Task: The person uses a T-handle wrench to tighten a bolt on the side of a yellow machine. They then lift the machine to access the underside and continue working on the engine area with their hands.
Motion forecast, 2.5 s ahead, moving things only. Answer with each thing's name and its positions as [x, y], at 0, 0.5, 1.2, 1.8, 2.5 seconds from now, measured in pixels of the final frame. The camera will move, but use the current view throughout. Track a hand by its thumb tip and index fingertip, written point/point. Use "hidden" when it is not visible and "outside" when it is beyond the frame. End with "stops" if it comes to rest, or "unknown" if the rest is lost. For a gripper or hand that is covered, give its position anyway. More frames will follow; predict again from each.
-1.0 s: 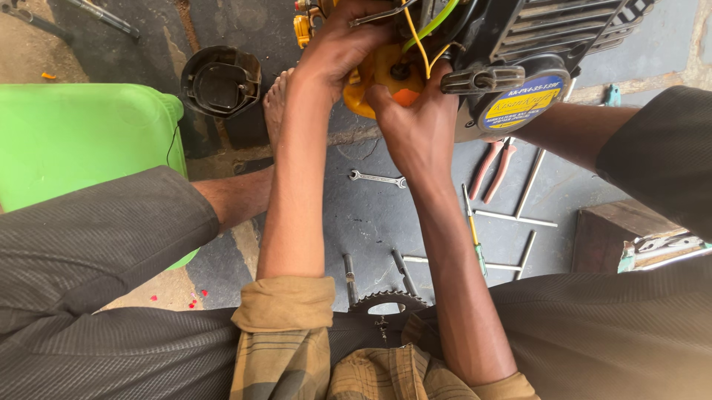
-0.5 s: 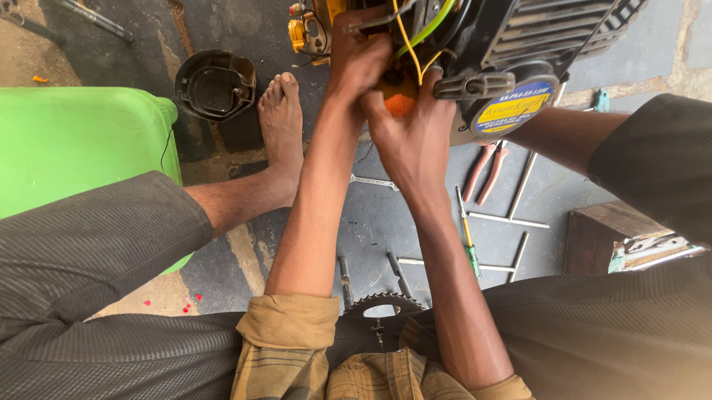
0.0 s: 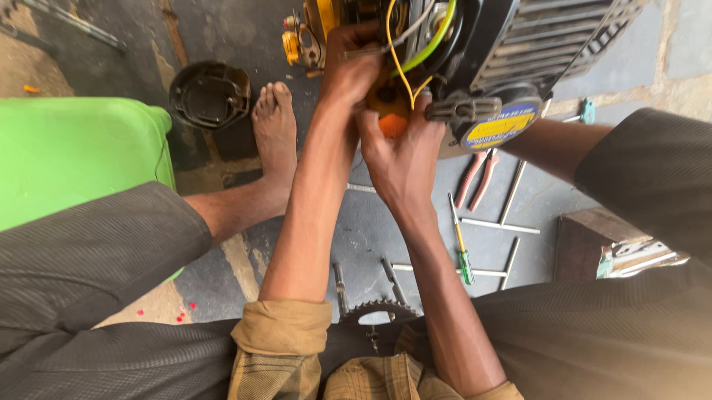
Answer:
yellow and black engine sprayer with tank: [467, 50] [473, 31] [466, 43] [464, 52] [475, 57]
left hand: [381, 49]/[390, 20] [369, 53]/[378, 14] [395, 29]/[401, 57] [403, 75]/[402, 101] [424, 85]/[424, 108]
right hand: [371, 110]/[398, 93] [373, 115]/[390, 109] [383, 143]/[406, 132] [391, 173]/[406, 162] [445, 178]/[464, 159]

